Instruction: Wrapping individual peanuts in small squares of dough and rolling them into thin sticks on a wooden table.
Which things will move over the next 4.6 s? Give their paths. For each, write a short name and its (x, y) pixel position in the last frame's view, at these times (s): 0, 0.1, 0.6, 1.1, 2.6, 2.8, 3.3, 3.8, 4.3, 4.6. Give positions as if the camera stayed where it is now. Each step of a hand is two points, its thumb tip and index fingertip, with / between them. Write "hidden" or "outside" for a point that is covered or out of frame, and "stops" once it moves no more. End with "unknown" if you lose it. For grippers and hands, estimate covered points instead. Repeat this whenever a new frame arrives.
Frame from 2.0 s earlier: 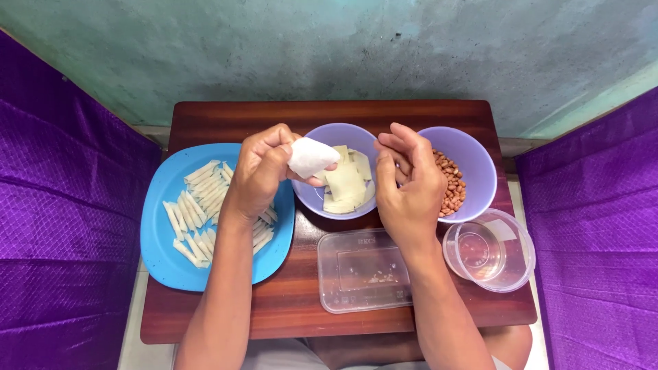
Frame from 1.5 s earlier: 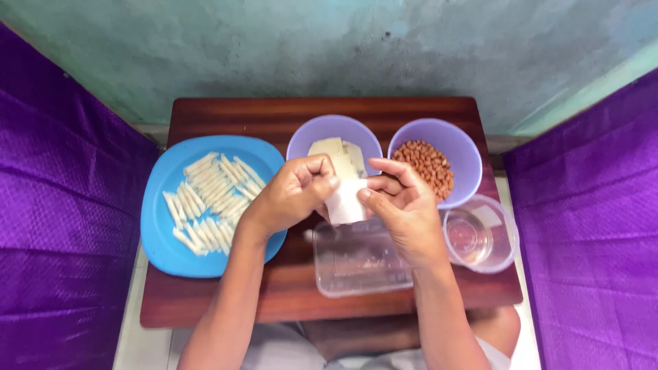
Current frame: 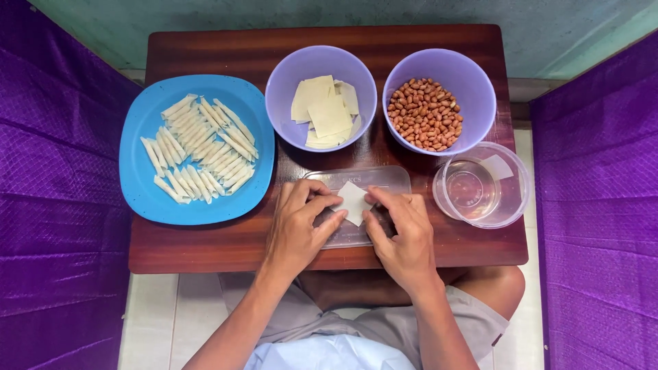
left hand: (347, 213)/(340, 203) (346, 214)/(341, 205) (341, 226)/(339, 193) (341, 223)/(344, 211) (392, 105)/(407, 94) (392, 106)/(408, 94) (393, 108)/(406, 97) (400, 109)/(406, 99) (339, 206)/(348, 198) (348, 221)/(352, 214)
right hand: (365, 212)/(365, 187) (364, 212)/(365, 186) (363, 215)/(369, 189) (366, 213)/(370, 193) (460, 86)/(438, 72) (448, 95)/(431, 87) (432, 112)/(428, 101) (446, 97)/(432, 93) (397, 225)/(386, 220) (375, 214)/(366, 208)

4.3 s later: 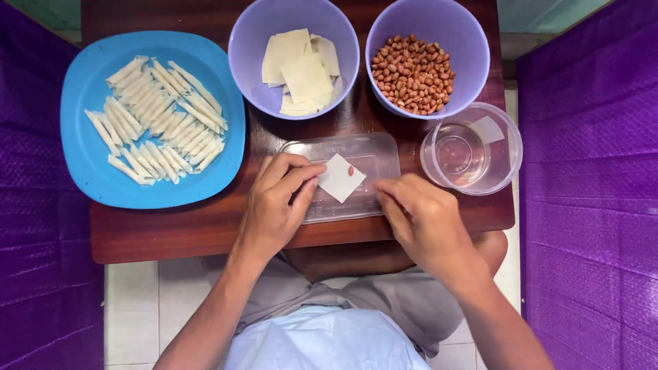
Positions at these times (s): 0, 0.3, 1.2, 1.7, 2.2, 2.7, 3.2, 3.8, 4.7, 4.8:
left hand: (318, 178)/(327, 169) (329, 193)/(333, 185) (328, 192)/(327, 188) (332, 202)/(330, 200) stops
right hand: (382, 195)/(369, 191) (357, 184)/(348, 179) (346, 200)/(339, 200) (345, 197)/(341, 198) (346, 197)/(335, 197) (346, 197)/(340, 198) (344, 197)/(341, 196) (344, 194)/(338, 190) stops

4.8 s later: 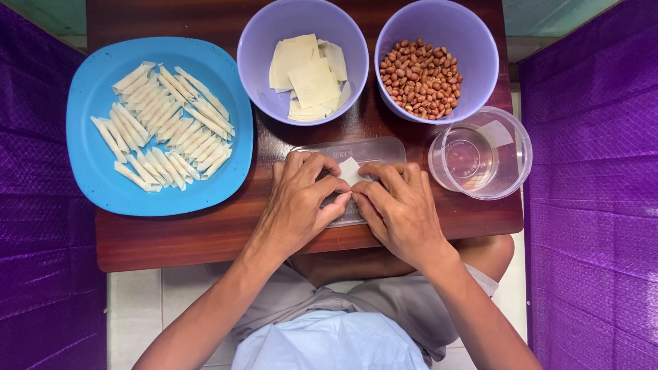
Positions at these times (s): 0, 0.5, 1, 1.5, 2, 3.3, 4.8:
small white dough square: (350, 173) (350, 171) (349, 172) (347, 171) (345, 170) (343, 170) (387, 193)
left hand: (348, 196)/(343, 195) (348, 195)/(346, 189) (346, 195)/(344, 189) (346, 192)/(344, 188) (344, 191)/(344, 185) (343, 183)/(342, 174) (395, 196)/(399, 199)
right hand: (355, 191)/(355, 191) (356, 190)/(356, 190) (356, 190)/(353, 188) (355, 188)/(352, 187) (354, 184)/(351, 183) (352, 175)/(347, 171) (476, 192)/(472, 186)

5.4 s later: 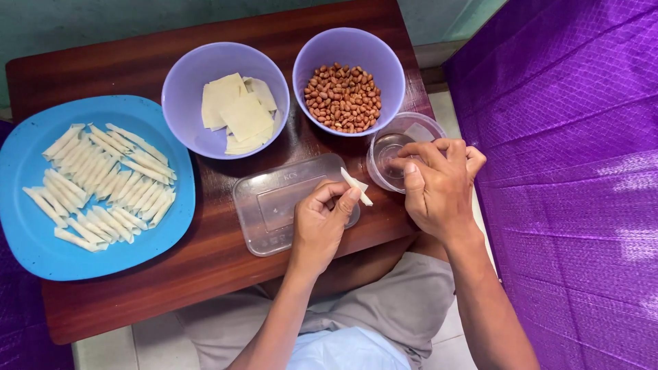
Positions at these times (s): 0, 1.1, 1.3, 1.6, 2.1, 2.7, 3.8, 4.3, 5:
small white dough square: (356, 186) (356, 188) (355, 188) (357, 191) (356, 196) (332, 213) (91, 257) (80, 240) (80, 212)
left hand: (357, 191)/(360, 195) (357, 192)/(360, 196) (357, 193)/(361, 195) (359, 195)/(363, 197) (361, 199)/(362, 197) (343, 226)/(334, 217) (24, 258)/(10, 259) (25, 257)/(22, 255) outside
right hand: (411, 162)/(393, 167) (392, 189)/(385, 184) (391, 204)/(380, 196) (387, 202)/(365, 196) (392, 206)/(370, 189) (356, 228)/(367, 182) (119, 246)/(113, 197) (111, 232)/(108, 182) (111, 210)/(98, 170)

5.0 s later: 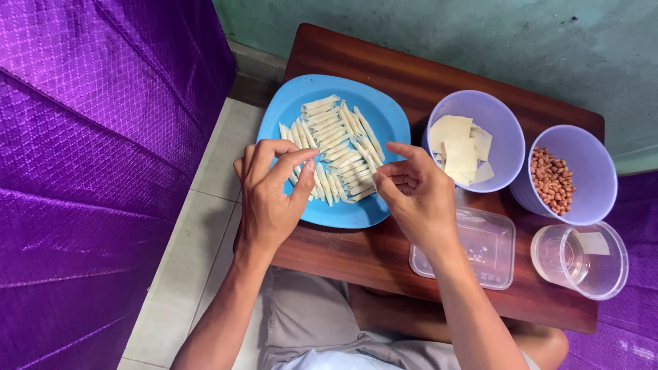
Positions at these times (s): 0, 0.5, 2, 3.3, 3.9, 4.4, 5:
small white dough square: (373, 173) (336, 152) hidden (368, 165) stops
small white dough square: (461, 155) (461, 155) (461, 155) (508, 150) (494, 169) (497, 179) (510, 165)
left hand: (314, 161)/(320, 151) (282, 145)/(292, 134) (362, 154)/(364, 140) (521, 156)/(522, 147) (506, 170)/(529, 142) (517, 176)/(505, 180) (510, 178)/(507, 169)
right hand: (376, 180)/(388, 146) (344, 164)/(346, 128) (496, 227)/(501, 218) (571, 194)/(583, 173) (557, 169)/(552, 166) (559, 173)/(549, 170) (572, 170)/(564, 161)

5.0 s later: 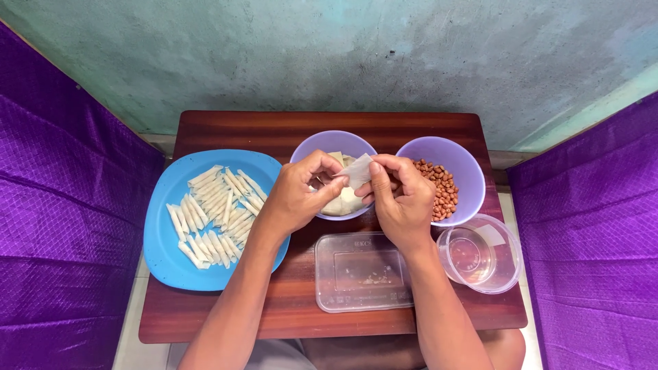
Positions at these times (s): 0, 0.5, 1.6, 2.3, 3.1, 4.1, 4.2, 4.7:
small white dough square: (356, 172) (360, 238) (368, 269) stops
left hand: (344, 185)/(340, 178) (337, 242)/(342, 219) (332, 273)/(336, 264) (325, 268)/(330, 262) (328, 265)/(331, 257) (403, 211)/(412, 200) (403, 209)/(413, 201) (403, 210)/(414, 211)
right hand: (374, 164)/(370, 159) (378, 233)/(373, 226) (389, 284)/(386, 273) (381, 285)/(384, 286) (377, 281)/(373, 268) (463, 258)/(479, 251) (477, 214)/(476, 194) (416, 192)/(408, 173)

